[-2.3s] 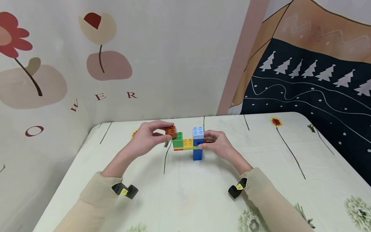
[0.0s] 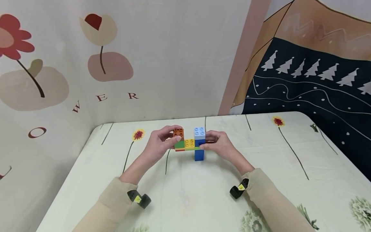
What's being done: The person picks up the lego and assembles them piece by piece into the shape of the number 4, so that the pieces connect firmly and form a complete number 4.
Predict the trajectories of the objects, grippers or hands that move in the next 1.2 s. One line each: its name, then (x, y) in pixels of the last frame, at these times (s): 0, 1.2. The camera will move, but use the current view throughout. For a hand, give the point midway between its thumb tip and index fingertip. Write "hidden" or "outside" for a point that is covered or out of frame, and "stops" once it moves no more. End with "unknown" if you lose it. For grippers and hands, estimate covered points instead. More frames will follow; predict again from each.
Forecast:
left hand: (177, 133) (172, 141)

